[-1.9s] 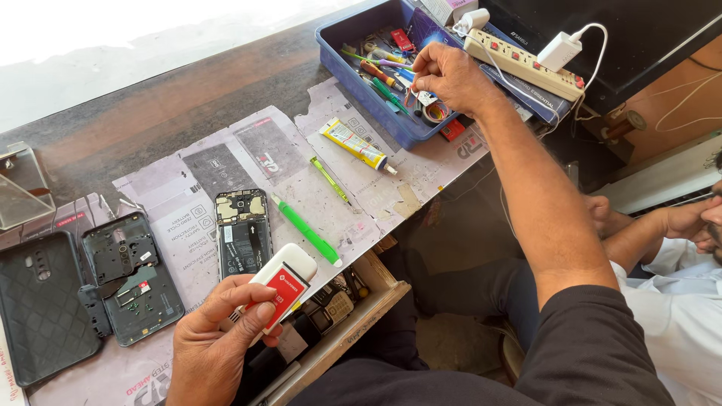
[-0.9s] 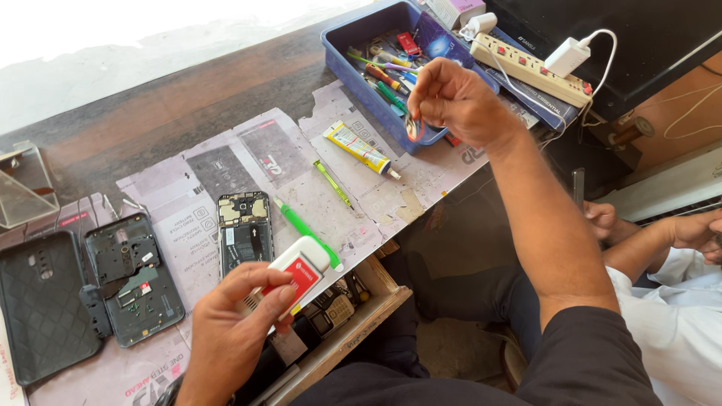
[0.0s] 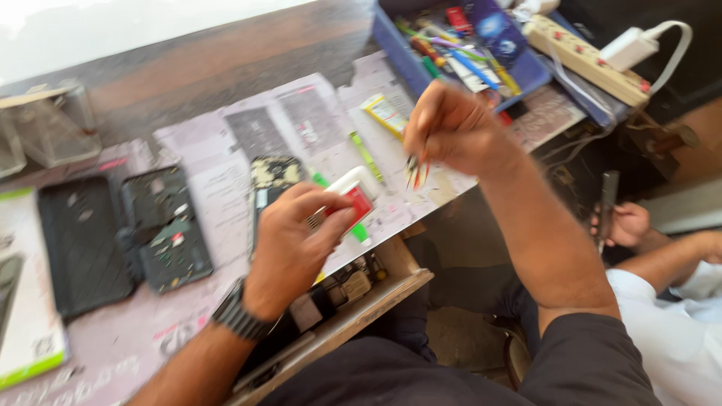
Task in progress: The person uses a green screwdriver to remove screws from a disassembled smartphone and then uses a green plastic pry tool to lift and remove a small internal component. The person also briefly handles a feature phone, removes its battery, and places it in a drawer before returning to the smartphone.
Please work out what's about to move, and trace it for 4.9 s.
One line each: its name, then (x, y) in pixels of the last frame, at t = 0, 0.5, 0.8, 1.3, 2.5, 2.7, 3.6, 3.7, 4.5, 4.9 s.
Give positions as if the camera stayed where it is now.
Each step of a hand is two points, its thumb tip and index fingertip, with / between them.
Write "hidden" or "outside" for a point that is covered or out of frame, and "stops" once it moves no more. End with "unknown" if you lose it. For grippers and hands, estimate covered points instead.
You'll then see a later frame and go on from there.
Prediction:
white feature phone with red battery: (342, 203) (313, 224) (312, 225) (317, 219) (294, 219) (311, 242) (320, 279) (317, 294) (260, 267) (322, 290)
red rubber band: (419, 173) (431, 149) (438, 137) (448, 117) (348, 196) (315, 227) (328, 275) (322, 284) (267, 270) (330, 285)
left hand: (349, 214)/(349, 209) (330, 235)/(330, 225) (325, 233)/(325, 224) (325, 226)/(324, 218) (286, 231)/(284, 209) (302, 253)/(304, 233) (309, 318)/(296, 279) (306, 305)/(275, 256) (238, 270)/(229, 263) (287, 305)/(268, 285)
right hand: (431, 140)/(430, 119) (468, 75)/(473, 64) (480, 95)/(494, 78) (456, 102)/(461, 85) (323, 249)/(331, 169) (315, 258)/(298, 212) (340, 285)/(294, 241) (333, 311)/(289, 252) (329, 336)/(304, 294) (325, 256)/(319, 241)

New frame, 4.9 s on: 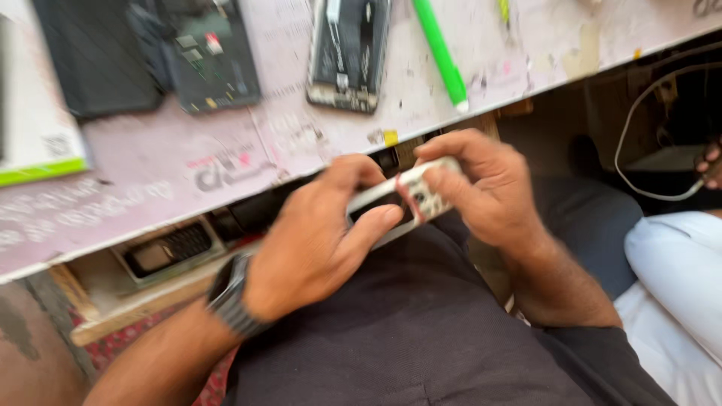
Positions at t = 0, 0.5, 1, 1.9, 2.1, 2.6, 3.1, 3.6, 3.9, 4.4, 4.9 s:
white feature phone with red battery: (400, 203) (397, 187) hidden hidden hidden hidden hidden hidden hidden hidden hidden
red rubber band: (407, 200) (401, 186) hidden hidden hidden hidden hidden hidden hidden hidden hidden
green cutter-style pry tool: (438, 47) (438, 47) (438, 47) (427, 49) (431, 33) (409, 38) (440, 48) (379, 49) (382, 76) stops
left hand: (382, 217)/(365, 186) (233, 310)/(167, 295) (194, 255)/(113, 260) (324, 147)/(321, 125) (333, 141)/(336, 126) (339, 146)/(347, 133) (343, 147)/(353, 134) stops
right hand: (433, 175)/(431, 155) (437, 244)/(453, 231) (418, 204)/(432, 193) (451, 103)/(447, 71) (458, 105)/(455, 72) (438, 150)/(436, 114) (447, 174)/(453, 143) (400, 166)/(404, 143) (397, 178)/(399, 161) stops

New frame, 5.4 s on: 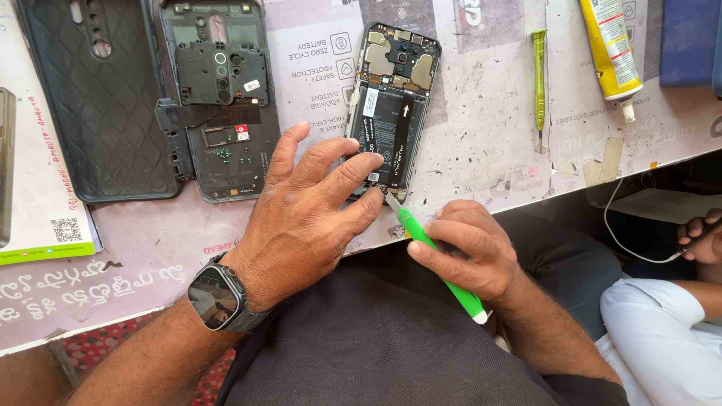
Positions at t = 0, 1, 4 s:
green cutter-style pry tool: (440, 262) (507, 208) (525, 126)
left hand: (358, 215)/(374, 197) (358, 206)/(375, 192) outside
right hand: (416, 250)/(411, 245) (485, 186)/(486, 170) (615, 147)/(657, 126)

